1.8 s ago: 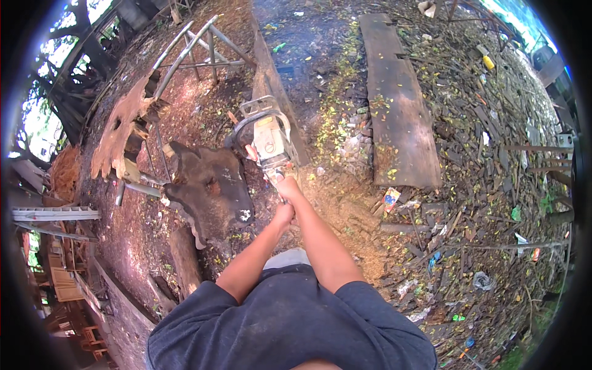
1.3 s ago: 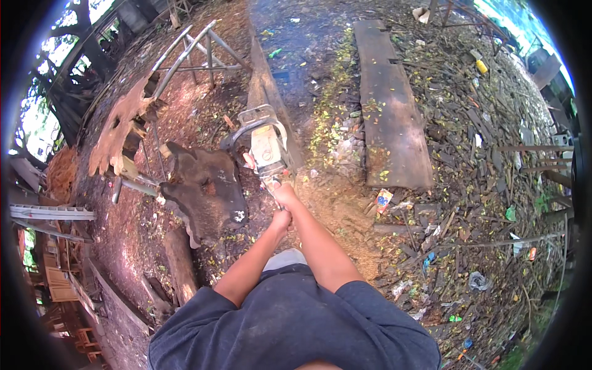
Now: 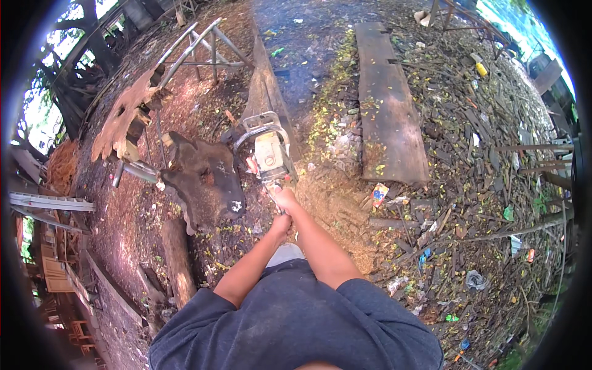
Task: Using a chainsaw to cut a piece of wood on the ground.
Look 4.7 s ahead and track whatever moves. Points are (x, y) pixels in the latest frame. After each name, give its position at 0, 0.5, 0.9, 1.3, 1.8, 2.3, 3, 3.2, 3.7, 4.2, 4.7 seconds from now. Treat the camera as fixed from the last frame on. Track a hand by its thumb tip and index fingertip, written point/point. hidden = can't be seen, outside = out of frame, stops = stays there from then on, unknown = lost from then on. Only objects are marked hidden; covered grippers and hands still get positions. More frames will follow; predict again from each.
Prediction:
white and orange chainsaw: (269, 153) (268, 158) (271, 162) (273, 167) (274, 173) (274, 178) (278, 184) (279, 187) (282, 190) (284, 191) (284, 198)
left hand: (293, 211)/(291, 215) (294, 216)/(292, 220) (296, 219)/(294, 224) (298, 225)/(297, 229) (299, 233)/(299, 235) (300, 238)/(299, 240) (304, 243)/(303, 247) (305, 246)/(304, 250) (306, 250)/(306, 251) (308, 252)/(306, 255) (309, 258)/(308, 261)
right hand: (275, 184)/(276, 196) (275, 190)/(276, 203) (278, 193)/(279, 205) (280, 199)/(280, 211) (280, 204)/(281, 217) (281, 209)/(282, 221) (285, 216)/(286, 228) (285, 219)/(286, 231) (287, 223)/(289, 235) (289, 225)/(292, 235) (291, 231)/(293, 242)

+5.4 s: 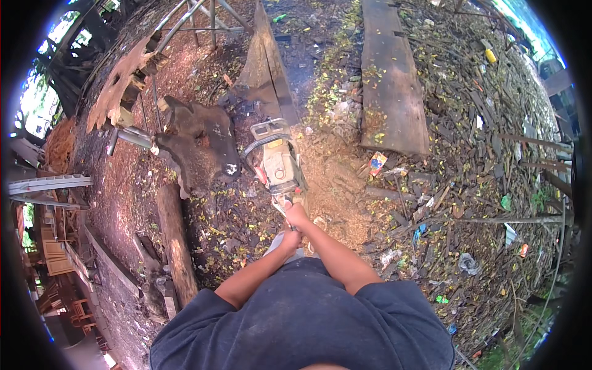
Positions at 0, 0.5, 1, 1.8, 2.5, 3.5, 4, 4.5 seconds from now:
white and orange chainsaw: (278, 162) (282, 164) (276, 149) (261, 99) (255, 79) (260, 76) (259, 80) (258, 83)
left hand: (304, 226)/(302, 228) (305, 229)/(304, 232) (300, 213)/(298, 216) (283, 160)/(283, 162) (278, 133)/(279, 135) (279, 128)/(279, 132) (279, 133)/(278, 137) (278, 139)/(277, 142)
right hand: (287, 198)/(289, 208) (289, 202)/(290, 212) (283, 184)/(285, 195) (268, 131)/(275, 139) (263, 108)/(269, 117) (265, 108)/(267, 120) (265, 113)/(266, 124) (264, 117)/(265, 127)

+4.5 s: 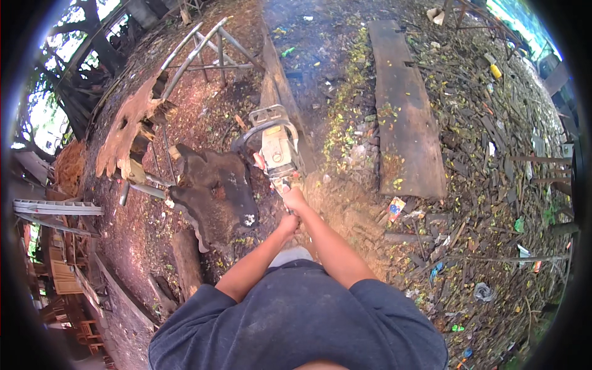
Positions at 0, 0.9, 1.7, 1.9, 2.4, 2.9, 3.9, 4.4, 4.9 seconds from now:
white and orange chainsaw: (276, 147) (280, 167) (282, 179) (286, 179) (283, 185) (286, 186) (293, 201) (293, 207) (294, 206)
left hand: (300, 210)/(300, 213) (306, 229)/(306, 233) (308, 241)/(306, 244) (312, 241)/(310, 245) (310, 244)/(310, 248) (313, 248)/(312, 250) (318, 262)/(315, 263) (319, 267)/(316, 265) (320, 268)/(317, 268)
right hand: (283, 183)/(285, 194) (288, 202)/(291, 212) (289, 213)/(292, 222) (293, 212)/(294, 222) (292, 216)/(293, 228) (293, 218)/(293, 231) (298, 233)/(299, 244) (299, 237)/(300, 249) (300, 237)/(301, 249)

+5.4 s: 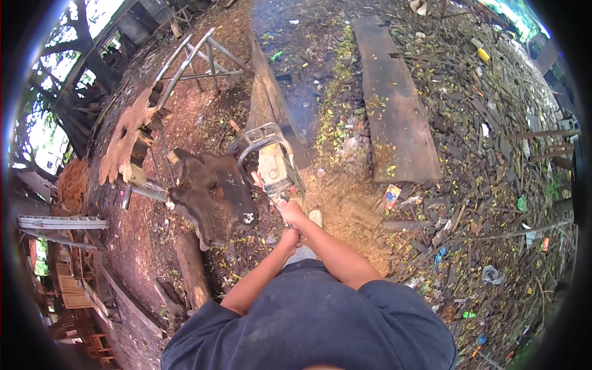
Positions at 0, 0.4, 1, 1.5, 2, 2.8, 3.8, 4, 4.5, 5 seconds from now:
white and orange chainsaw: (272, 165) (267, 143) (265, 128) (262, 123) (262, 114) (260, 114) (263, 125) (264, 127) (268, 131) (270, 136)
left hand: (303, 226)/(301, 226) (293, 202)/(296, 206) (288, 186)/(289, 189) (285, 181)/(286, 183) (283, 169)/(283, 173) (282, 168)/(282, 171) (289, 182)/(287, 184) (290, 185)/(287, 187) (291, 187)/(292, 192) (295, 195)/(295, 199)
right hand: (283, 196)/(286, 207) (276, 175)/(282, 185) (272, 160)/(277, 169) (270, 154)/(274, 162) (267, 144)/(272, 152) (266, 144)/(269, 154) (271, 155)/(274, 166) (272, 158)/(274, 169) (274, 163)/(276, 174) (277, 169)/(279, 180)

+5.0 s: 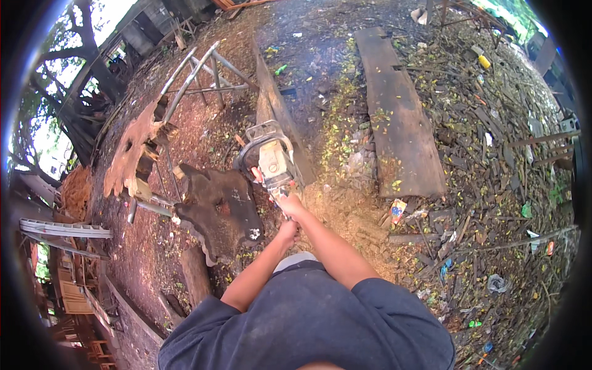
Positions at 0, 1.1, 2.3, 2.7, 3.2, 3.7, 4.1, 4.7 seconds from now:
white and orange chainsaw: (272, 160) (279, 179) (280, 189) (284, 192) (285, 198) (289, 202) (291, 206) (293, 210)
left hand: (299, 216)/(299, 221) (306, 239)/(305, 241) (309, 247)/(306, 248) (311, 251)/(308, 252) (314, 257)/(311, 258) (317, 262)/(314, 263) (317, 263)/(316, 265) (319, 267)/(317, 269)
right hand: (281, 192)/(282, 202) (285, 210)/(287, 222) (290, 217)/(291, 229) (292, 223)/(292, 233) (293, 229)/(295, 240) (296, 234)/(298, 243) (297, 234)/(299, 244) (300, 241)/(300, 249)

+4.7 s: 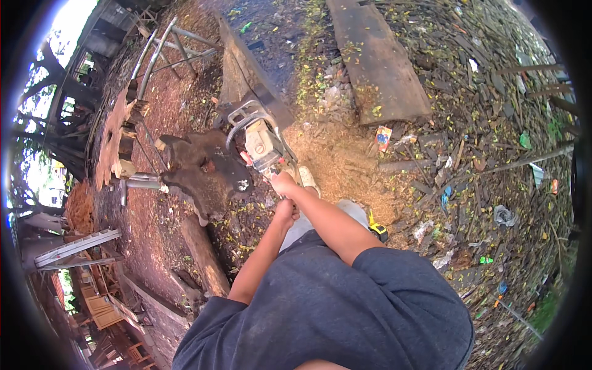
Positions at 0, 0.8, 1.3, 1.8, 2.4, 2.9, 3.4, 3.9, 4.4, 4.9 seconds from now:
white and orange chainsaw: (259, 140) (264, 145) (264, 149) (265, 156) (269, 157) (260, 143) (242, 115) (234, 98) (229, 88) (226, 82)
left hand: (296, 196)/(294, 197) (301, 204)/(301, 204) (303, 208)/(301, 209) (305, 214)/(303, 215) (308, 215)/(306, 217) (299, 201)/(296, 201) (280, 167)/(280, 169) (269, 146)/(268, 149) (261, 135)/(261, 135) (256, 123)/(256, 125)
right hand: (272, 171)/(276, 180) (276, 178)/(282, 188) (279, 182)/(284, 193) (280, 188)/(286, 198) (284, 191)/(290, 201) (274, 174)/(281, 184) (258, 145)/(267, 150) (246, 124)/(255, 130) (241, 113)/(249, 118) (237, 108)/(246, 113)

